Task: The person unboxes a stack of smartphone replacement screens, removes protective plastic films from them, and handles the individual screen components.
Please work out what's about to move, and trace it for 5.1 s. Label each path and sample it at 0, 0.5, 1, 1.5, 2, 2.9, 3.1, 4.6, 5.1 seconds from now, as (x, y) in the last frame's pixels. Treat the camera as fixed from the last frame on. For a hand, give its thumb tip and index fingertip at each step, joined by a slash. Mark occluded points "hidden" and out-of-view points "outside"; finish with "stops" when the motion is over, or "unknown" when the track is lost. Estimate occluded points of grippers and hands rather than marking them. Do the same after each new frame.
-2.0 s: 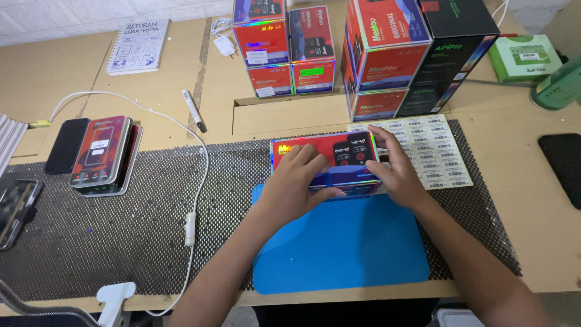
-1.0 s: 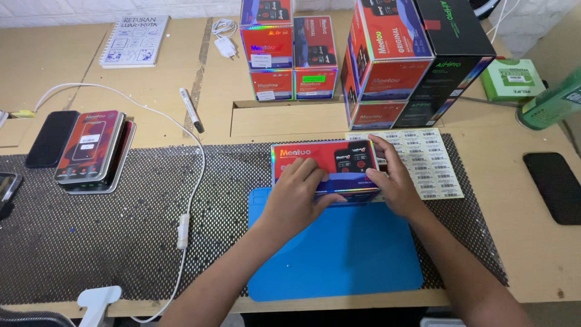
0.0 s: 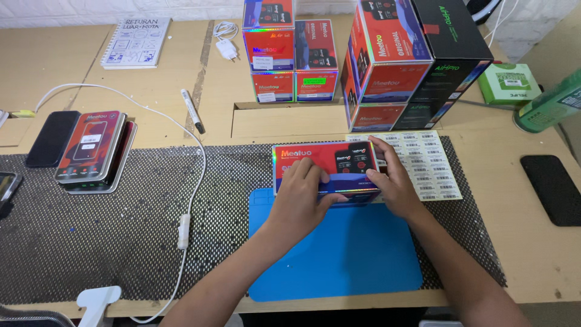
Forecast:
left hand: (344, 197)/(326, 181) (346, 198)/(330, 181) (329, 183)/(333, 177) (330, 182)/(332, 171) (330, 199)/(331, 197) (332, 201)/(332, 204) (331, 198)/(334, 203) (334, 190)/(329, 188) (331, 191)/(327, 189)
right hand: (362, 174)/(366, 139) (364, 174)/(367, 139) (364, 173)/(368, 138) (365, 173)/(369, 139) (363, 174)/(365, 139) (335, 203)/(342, 168) (336, 198)/(345, 173) (340, 202)/(341, 200) (339, 199)/(332, 195)

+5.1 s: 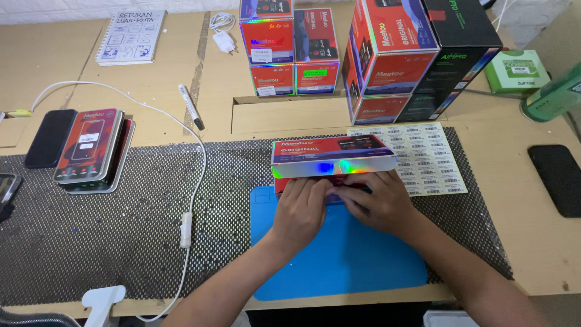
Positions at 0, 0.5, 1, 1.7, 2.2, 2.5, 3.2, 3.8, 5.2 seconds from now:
red Meetoo cardboard box: (331, 168) (332, 170) (332, 171) (330, 172) (334, 175) (332, 176) (325, 175) (322, 180) (411, 131)
left hand: (335, 187)/(331, 185) (323, 199)/(330, 188) (329, 197)/(328, 162) (307, 180)/(298, 140) (309, 185)/(298, 145) (315, 187)/(298, 148) (265, 198)/(272, 140) (271, 201)/(272, 146) (320, 196)/(308, 183)
right hand: (343, 194)/(335, 190) (335, 200)/(335, 190) (334, 203)/(339, 192) (351, 191)/(351, 171) (381, 167)/(387, 145) (357, 169)/(376, 144) (377, 162)/(376, 145) (317, 224)/(309, 140) (459, 148)/(440, 125)

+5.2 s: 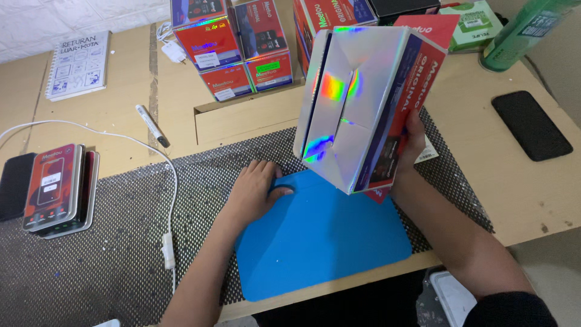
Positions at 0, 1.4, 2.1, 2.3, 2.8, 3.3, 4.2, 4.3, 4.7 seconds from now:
red Meetoo cardboard box: (363, 109) (198, 114) (211, 134) (224, 153) (209, 166) (221, 152) (209, 123) (210, 124) (200, 127)
stack of red screen sleeves: hidden hidden (304, 150) (318, 154) (345, 139) (341, 145) (328, 154) (327, 158) (318, 162)
red bubble sleeve: hidden hidden (340, 143) (355, 149) (396, 129) (380, 136) (360, 146) (359, 149) (347, 156)
left hand: (291, 191)/(278, 180) (226, 189)/(116, 162) (161, 198)/(202, 164) (183, 216)/(222, 178) (284, 220)/(324, 227) (250, 179)/(226, 126) (257, 154)/(235, 137) (257, 153)/(234, 135) (266, 160)/(253, 138)
right hand: (411, 118)/(389, 98) (282, 110)/(231, 109) (345, 135)/(325, 132) (359, 148)/(340, 138) (404, 137)/(374, 104) (385, 121)/(359, 115) (367, 141)/(346, 136) (365, 141)/(343, 137) (353, 150)/(334, 148)

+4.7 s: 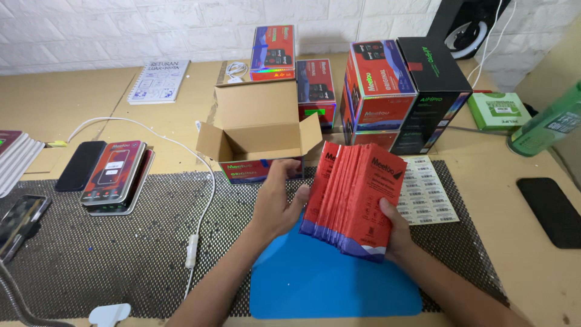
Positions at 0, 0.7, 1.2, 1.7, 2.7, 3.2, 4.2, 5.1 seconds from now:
stack of red screen sleeves: (351, 198) (354, 206) (358, 222) (356, 218) (346, 182) (335, 177) (333, 172) (333, 172)
red bubble sleeve: (375, 202) (356, 230) hidden hidden (344, 170) (334, 164) stops
sheet of barcode stickers: (420, 191) (420, 191) (420, 191) (420, 191) (420, 191) (420, 191) (405, 189) (417, 207)
left hand: (310, 186)/(301, 166) (339, 257)/(315, 177) (339, 270)/(327, 202) (339, 272)/(322, 195) (349, 187)/(335, 194) (337, 179)/(326, 189) (314, 208)/(315, 211) (317, 214)/(317, 217)
right hand: (382, 196)/(363, 192) (352, 244)/(353, 219) (345, 266)/(341, 246) (341, 266)/(340, 230) (344, 173)/(341, 189) (330, 169)/(337, 186) (365, 207)/(369, 182) (380, 230)/(387, 201)

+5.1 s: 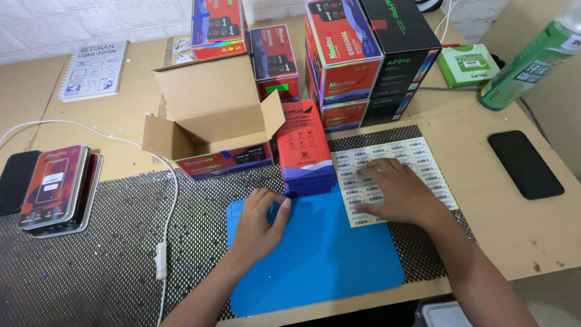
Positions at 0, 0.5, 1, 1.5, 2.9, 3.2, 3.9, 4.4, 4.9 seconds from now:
red bubble sleeve: (303, 139) (300, 140) (313, 159) (278, 228) (303, 245) (277, 231) stops
smartphone replacement screen: hidden hidden hidden hidden (374, 182) (336, 219) (292, 186) (313, 175) (311, 174)
left hand: (288, 203)/(289, 206) (281, 201)/(279, 206) (273, 206)/(275, 198) (307, 264)/(258, 195) (323, 277)/(313, 218) (312, 232)/(308, 247) (287, 220)/(293, 212) (311, 242)/(320, 240) (302, 238)/(307, 256)
right hand: (357, 209)/(362, 176) (321, 144)/(329, 133) (337, 173)/(337, 154) (300, 271)/(293, 243) (410, 140)/(399, 152) (350, 177)/(339, 181) (326, 225)/(314, 215) (338, 220)/(326, 204) (339, 220)/(329, 200)

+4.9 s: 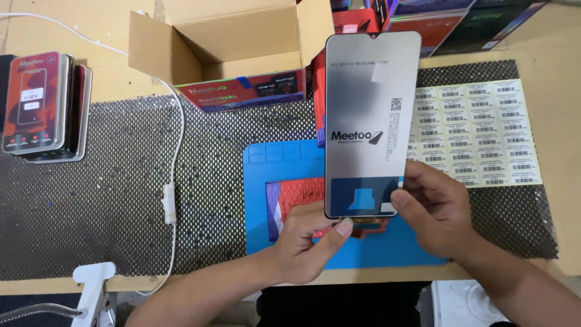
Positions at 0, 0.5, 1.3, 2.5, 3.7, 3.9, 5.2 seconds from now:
smartphone replacement screen: (369, 125) (378, 124) (374, 123) (450, 58) (352, 123) (352, 124) (336, 211)
left hand: (349, 221)/(350, 240) (343, 221)/(337, 246) (358, 216)/(361, 210) (363, 226)/(375, 209) (354, 258)/(358, 247) (355, 260)/(358, 247) (339, 255)/(343, 253)
right hand: (397, 194)/(386, 163) (399, 199)/(389, 172) (377, 203)/(373, 175) (443, 140)/(438, 106) (372, 185)/(363, 158) (372, 185)/(363, 161) (383, 242)/(370, 234)

